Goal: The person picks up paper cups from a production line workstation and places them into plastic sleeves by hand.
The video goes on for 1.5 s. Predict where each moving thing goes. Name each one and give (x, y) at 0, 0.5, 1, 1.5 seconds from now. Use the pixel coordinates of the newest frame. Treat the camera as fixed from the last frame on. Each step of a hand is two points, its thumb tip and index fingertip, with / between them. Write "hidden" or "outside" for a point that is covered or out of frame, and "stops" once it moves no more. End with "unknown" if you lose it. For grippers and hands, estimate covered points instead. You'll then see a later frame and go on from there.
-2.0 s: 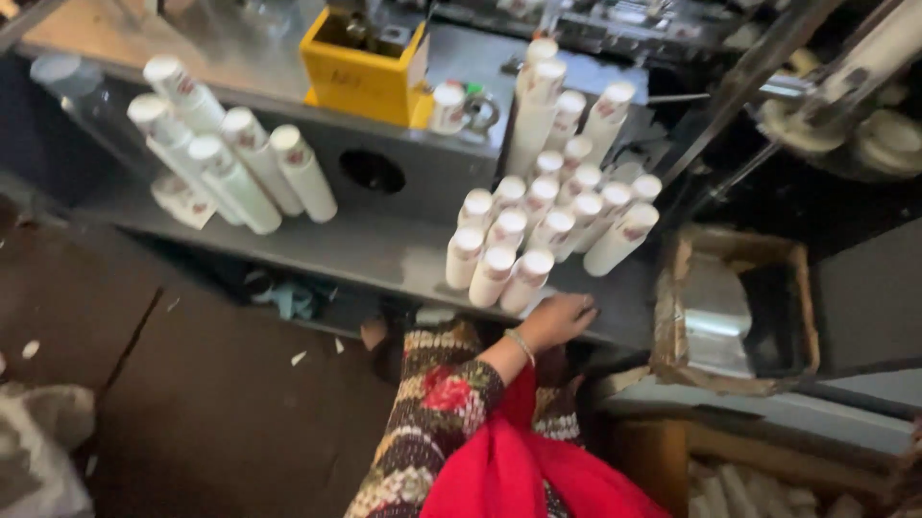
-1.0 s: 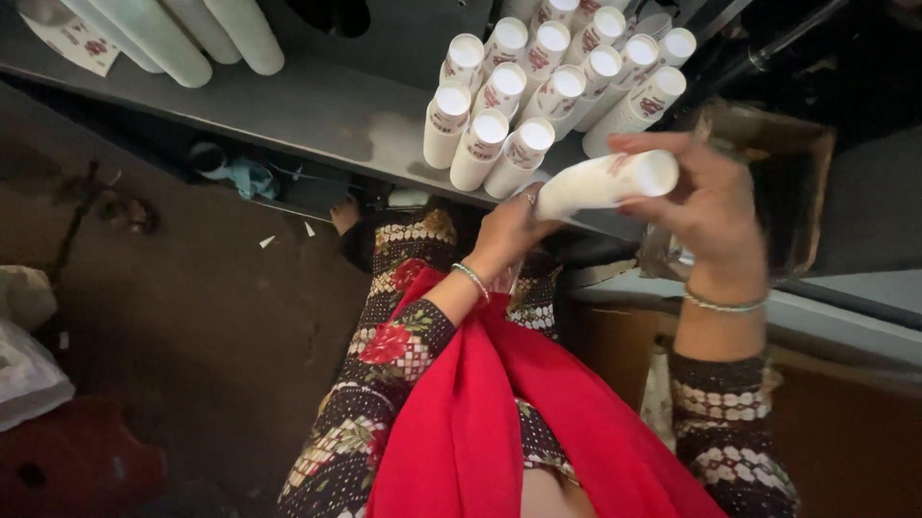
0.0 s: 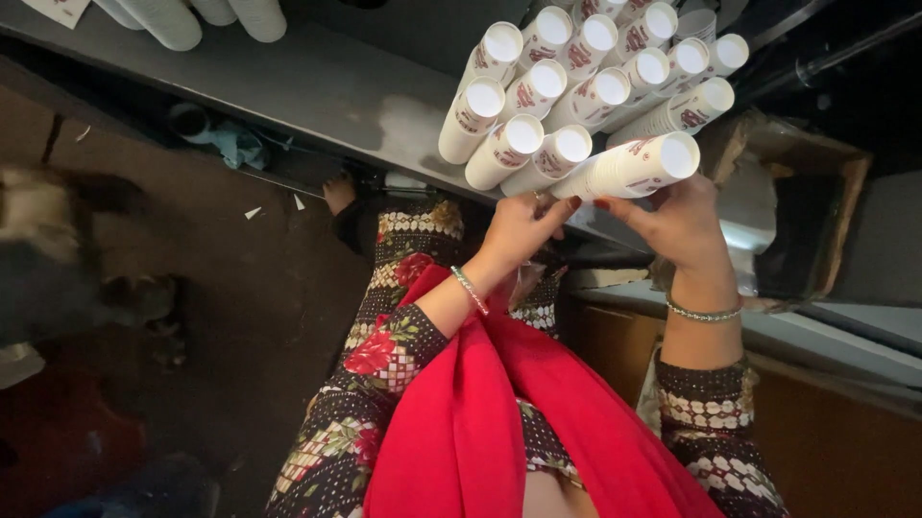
stack of white paper cups: (627, 168) (608, 150) (624, 160) (624, 160)
short stack of white paper cups: hidden (735, 153) (571, 202) (559, 197)
stack of white paper cups: (259, 17) (259, 17) (259, 17) (217, 9)
clear plastic sleeve: (524, 283) (549, 271) (360, 199) hidden
left hand: (574, 203)/(563, 219) (602, 184)/(588, 219) (335, 101)/(337, 116) (303, 50)/(269, 50)
right hand: (603, 200)/(625, 154) (672, 178)/(733, 138) (550, 226)/(576, 206) (586, 258)/(582, 240)

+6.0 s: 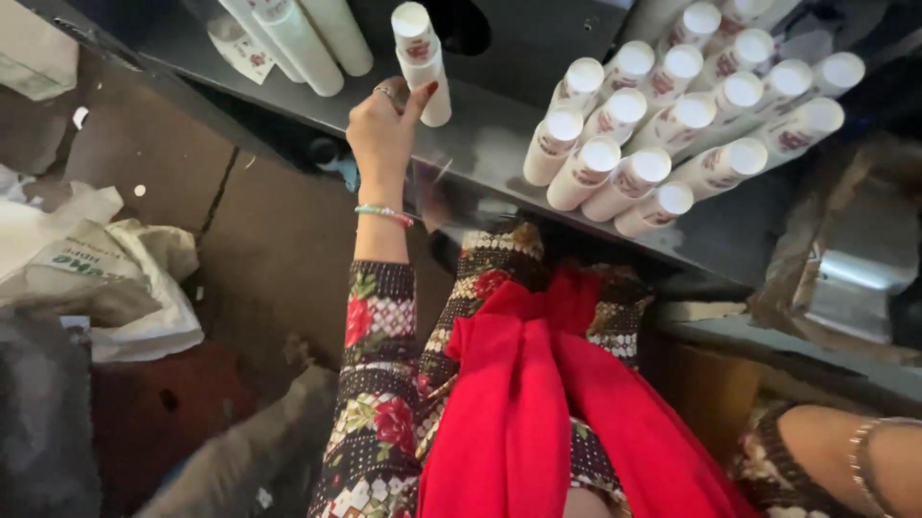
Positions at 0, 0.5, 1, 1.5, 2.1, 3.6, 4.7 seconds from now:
stack of white paper cups: (421, 65) (427, 72) (418, 133) (690, 315) (677, 193) (473, 206) (439, 137)
clear plastic sleeve: (439, 201) (436, 204) (428, 242) (468, 269) (533, 313) (460, 291) (573, 313)
left hand: (432, 83)/(407, 80) (454, 114)/(422, 115) (443, 184)/(420, 170) (610, 305)/(603, 257) (584, 241)/(581, 241) (498, 240)/(484, 210) (545, 241)/(546, 241)

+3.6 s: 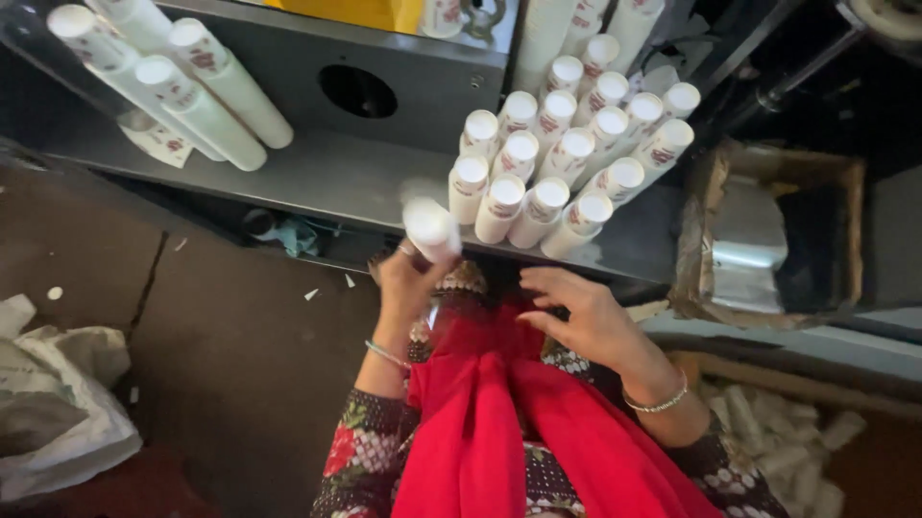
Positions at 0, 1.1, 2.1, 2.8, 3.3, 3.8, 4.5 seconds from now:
short stack of white paper cups: (576, 227) (576, 227) (576, 227) (586, 233) (562, 310) (575, 353) hidden
stack of white paper cups: (431, 230) (392, 172) stops
clear plastic sleeve: (429, 314) (537, 316) (579, 353) (595, 245) (557, 319) (572, 353) hidden
left hand: (459, 259)/(442, 233) (501, 253)/(502, 253) (550, 305)/(551, 315) (557, 224)/(561, 227) (547, 260)/(550, 253) (599, 332)/(597, 303) (562, 278)/(564, 278)
right hand: (526, 317)/(526, 277) (563, 333)/(567, 332) (575, 318)/(582, 315) (612, 208)/(610, 202) (587, 253)/(583, 247) (616, 301)/(634, 292) (747, 216)/(749, 206)

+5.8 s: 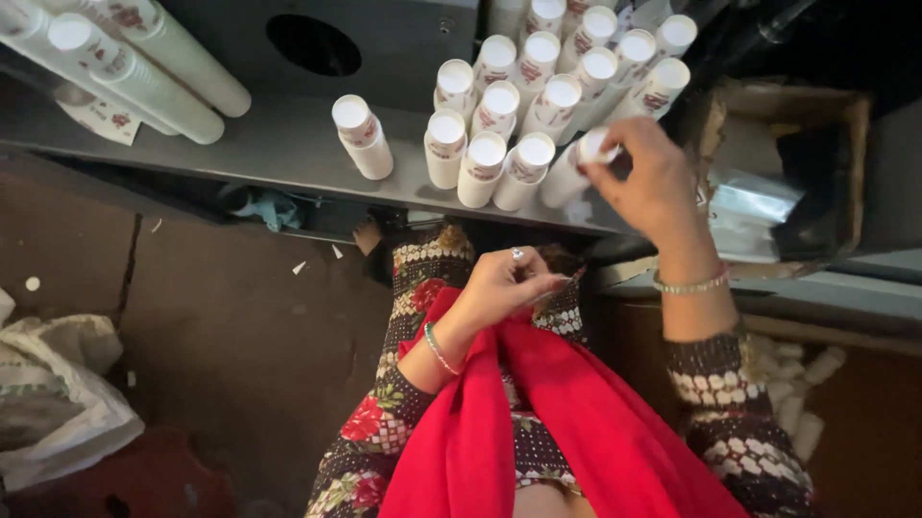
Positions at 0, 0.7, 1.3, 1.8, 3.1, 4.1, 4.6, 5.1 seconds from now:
stack of white paper cups: (578, 167) (554, 187) (554, 187) (554, 187) (588, 297) hidden hidden hidden
stack of white paper cups: (651, 94) (651, 94) (651, 94) (651, 94) (651, 94) (651, 94) (651, 94) (628, 112)
clear plastic sleeve: (555, 292) (541, 275) (541, 321) (574, 311) (588, 297) hidden hidden hidden
clear plastic sleeve: hidden hidden hidden hidden hidden hidden (654, 279) (564, 300)
left hand: (557, 273)/(543, 284) (520, 272)/(526, 241) (526, 267)/(533, 238) (562, 288)/(551, 285) (575, 245)/(580, 224) (535, 236)/(537, 238) (589, 227)/(596, 224) (569, 263)/(551, 275)
right hand: (584, 166)/(607, 144) (562, 278)/(566, 278) (558, 272)/(552, 263) (558, 244)/(562, 246) (604, 224)/(607, 219) (731, 148)/(732, 139) (676, 251)/(675, 246) (635, 105)/(667, 85)

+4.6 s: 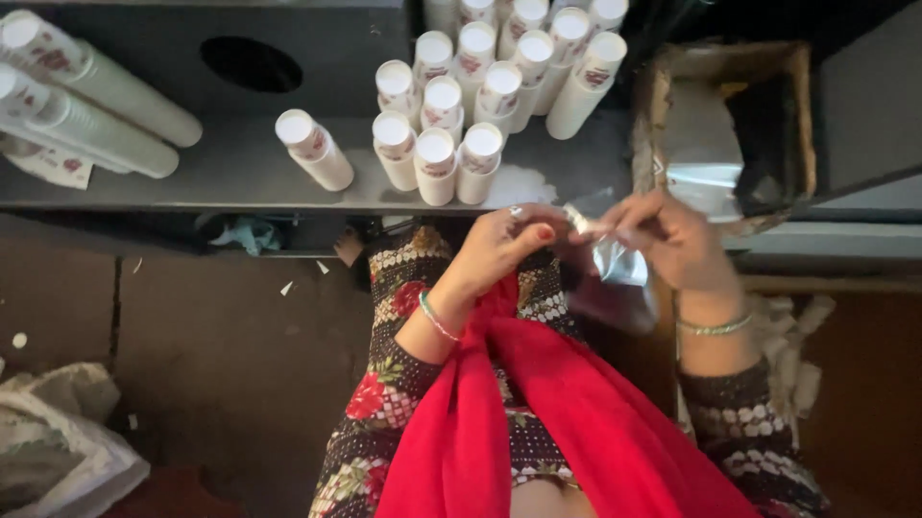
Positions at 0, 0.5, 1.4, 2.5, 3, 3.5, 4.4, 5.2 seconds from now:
stack of white paper cups: (583, 86) (568, 98) (508, 178) (508, 178) (508, 178) (508, 178) (530, 324) (724, 314)
clear plastic sleeve: (611, 266) (530, 296) (545, 272) (523, 287) (531, 294) (573, 225) (531, 319) (724, 314)
left hand: (541, 222)/(549, 216) (528, 260)/(513, 273) (497, 258)/(505, 249) (514, 270)/(505, 272) (512, 254)/(507, 278) (516, 203)/(521, 200) (506, 205)/(510, 198) (522, 236)/(527, 237)
right hand: (626, 236)/(626, 231) (570, 91)/(598, 68) (561, 235)/(556, 246) (543, 273)/(546, 275) (541, 281)/(551, 273) (568, 161)/(572, 160) (520, 237)/(519, 233) (692, 203)/(690, 208)

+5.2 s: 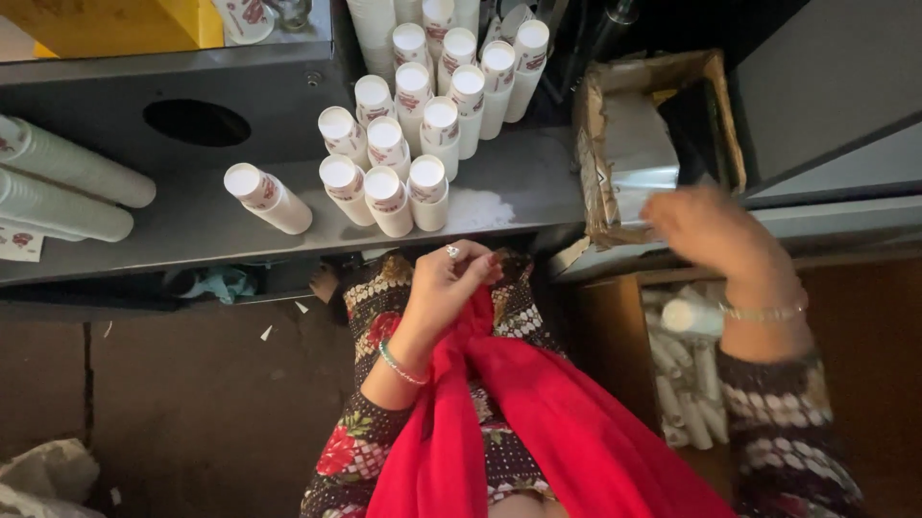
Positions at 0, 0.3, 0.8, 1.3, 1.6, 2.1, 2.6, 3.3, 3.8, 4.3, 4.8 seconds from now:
stack of white paper cups: (439, 137) (439, 137) (439, 137) (439, 137) (442, 152) (446, 210) (446, 210) (477, 212) (478, 313) (503, 347) hidden
clear plastic sleeve: hidden hidden (605, 191) (493, 297) (489, 316) (507, 306) (481, 332) (504, 217) (477, 315) (501, 344) hidden
left hand: (488, 260)/(494, 259) (482, 263)/(486, 263) (501, 241)/(508, 239) (474, 256)/(468, 272) (480, 288)/(473, 287) (470, 293)/(480, 265) (478, 286)/(477, 305) (451, 216)/(453, 211) (459, 239)/(460, 232) (522, 299)/(512, 288) (494, 262)/(498, 262)
right hand: (649, 211)/(649, 216) (622, 137)/(623, 129) (625, 193)/(621, 190) (473, 204)/(472, 185) (450, 163)/(443, 134) (485, 265)/(479, 243) (494, 280)/(497, 281) (479, 177)/(479, 171) (478, 241)/(476, 238) (524, 303)/(530, 282) (648, 151)/(642, 152)

